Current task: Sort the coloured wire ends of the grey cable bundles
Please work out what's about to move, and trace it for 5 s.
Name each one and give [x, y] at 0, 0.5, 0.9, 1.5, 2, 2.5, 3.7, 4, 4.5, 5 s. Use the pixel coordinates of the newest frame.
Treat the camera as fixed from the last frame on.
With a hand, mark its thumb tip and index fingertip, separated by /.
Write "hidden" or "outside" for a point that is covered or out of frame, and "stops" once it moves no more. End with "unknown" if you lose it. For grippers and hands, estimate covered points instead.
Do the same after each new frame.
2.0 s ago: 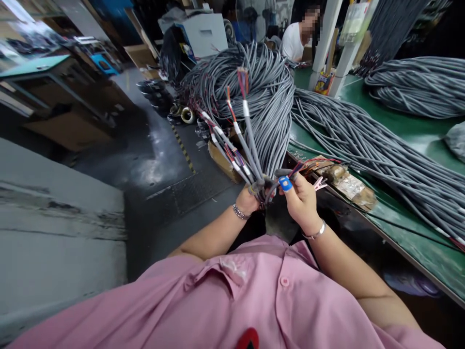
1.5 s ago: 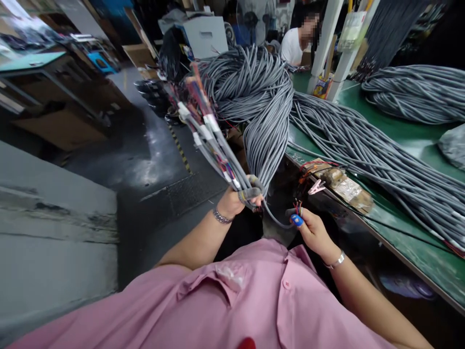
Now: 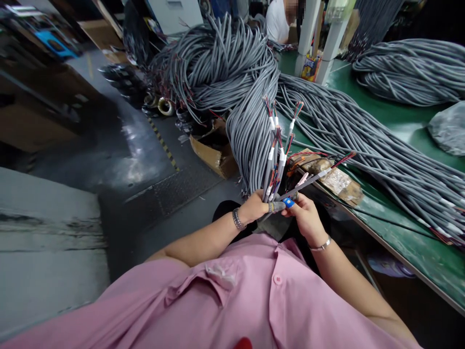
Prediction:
bunch of grey cables with coloured wire ends: [275, 170] [255, 168] [263, 169] [267, 168] [257, 168] [257, 170] [256, 171] [258, 170] [267, 170] [269, 171]
left hand: [286, 208]/[278, 208] [280, 198]/[276, 197] [284, 201]/[278, 202] [284, 204]/[278, 204] [280, 200]/[275, 201] [281, 201]/[276, 202] [281, 200]/[276, 201] [281, 200]/[275, 201] [283, 208]/[276, 209] [283, 209]/[276, 208]
right hand: [285, 200]/[285, 201] [286, 202]/[287, 205] [285, 195]/[286, 197] [284, 196]/[284, 194] [285, 195]/[284, 194] [283, 196]/[284, 197] [286, 199]/[287, 200] [296, 198]/[291, 194] [285, 196]/[283, 197] [290, 192]/[286, 196]

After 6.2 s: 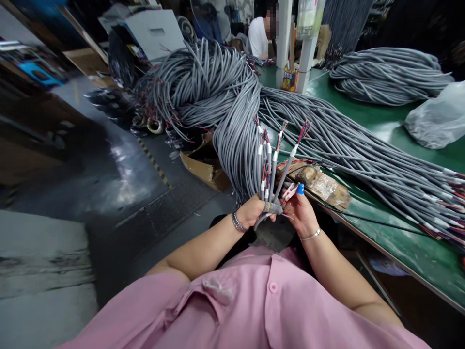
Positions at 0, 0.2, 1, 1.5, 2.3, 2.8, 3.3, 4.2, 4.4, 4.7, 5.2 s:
bunch of grey cables with coloured wire ends: [267, 173] [268, 173] [257, 174] [261, 173] [259, 172] [264, 169] [265, 170] [256, 173] [258, 173] [252, 176] [249, 175]

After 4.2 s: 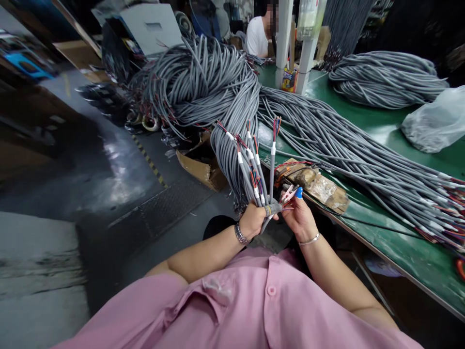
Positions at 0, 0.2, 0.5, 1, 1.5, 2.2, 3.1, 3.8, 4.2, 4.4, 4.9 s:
bunch of grey cables with coloured wire ends: [255, 175] [257, 175] [250, 178] [248, 177] [250, 175] [244, 179] [245, 178] [251, 177] [241, 179] [244, 179] [248, 178]
left hand: [281, 208]/[278, 209] [282, 208]/[279, 210] [278, 212]/[274, 212] [278, 208]/[275, 209] [278, 205]/[277, 208] [275, 209]/[271, 213] [275, 206]/[273, 212] [280, 207]/[277, 211] [274, 212]/[270, 215] [275, 210]/[271, 213] [279, 208]/[275, 208]

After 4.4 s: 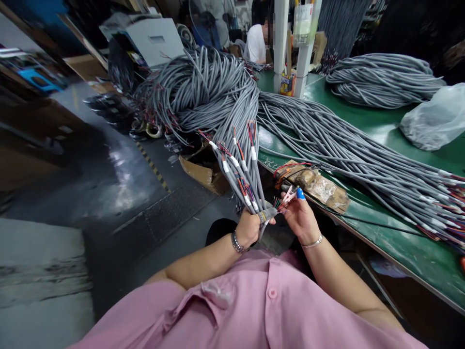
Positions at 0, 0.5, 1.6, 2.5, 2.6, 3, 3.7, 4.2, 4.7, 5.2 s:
left hand: [275, 210]/[272, 213] [279, 208]/[276, 209] [281, 204]/[277, 207] [274, 206]/[271, 210] [276, 205]/[273, 210] [278, 205]/[273, 208] [273, 209]/[269, 211] [276, 218]/[273, 218] stops
right hand: [298, 190]/[289, 192] [295, 188]/[288, 192] [296, 190]/[288, 193] [298, 191]/[291, 194] [300, 192]/[291, 196] [296, 189]/[287, 193] [304, 193]/[286, 200] [279, 213]/[279, 213] [283, 211]/[281, 212] [278, 214]/[279, 216]

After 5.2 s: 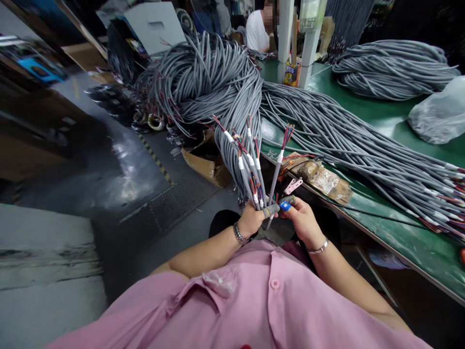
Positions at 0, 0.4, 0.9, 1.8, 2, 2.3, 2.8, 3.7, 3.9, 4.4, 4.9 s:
bunch of grey cables with coloured wire ends: [252, 176] [247, 175] [249, 175] [244, 175] [249, 174] [252, 175] [243, 174] [242, 173] [242, 171] [249, 171] [251, 172]
left hand: [280, 208]/[274, 209] [278, 204]/[273, 207] [279, 205]/[275, 207] [277, 202]/[273, 204] [278, 206]/[275, 205] [279, 207]/[275, 205] [275, 202]/[274, 203] [277, 197]/[275, 204] [276, 196]/[275, 202] [281, 196]/[279, 200] [283, 196]/[280, 201]
right hand: [282, 204]/[282, 206] [282, 202]/[282, 204] [282, 203]/[280, 200] [281, 202]/[281, 203] [280, 201]/[281, 202] [279, 203]/[279, 204] [281, 205]/[280, 204] [282, 205]/[280, 204] [293, 199]/[287, 200] [303, 179]/[291, 185] [299, 181]/[291, 184]

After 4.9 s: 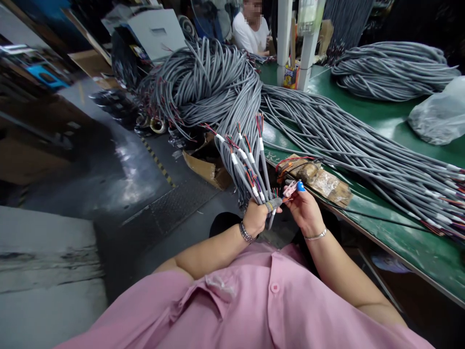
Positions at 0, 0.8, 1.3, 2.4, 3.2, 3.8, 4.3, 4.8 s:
left hand: [281, 199]/[279, 203] [281, 212]/[277, 212] [279, 207]/[276, 209] [276, 201]/[273, 207] [284, 200]/[280, 207] [278, 202]/[276, 209] [284, 199]/[280, 203] [277, 202]/[276, 208]
right hand: [298, 184]/[290, 186] [279, 205]/[280, 206] [280, 205]/[281, 206] [297, 199]/[289, 203] [302, 181]/[291, 186] [300, 184]/[290, 187] [301, 182]/[290, 186] [307, 183]/[291, 188]

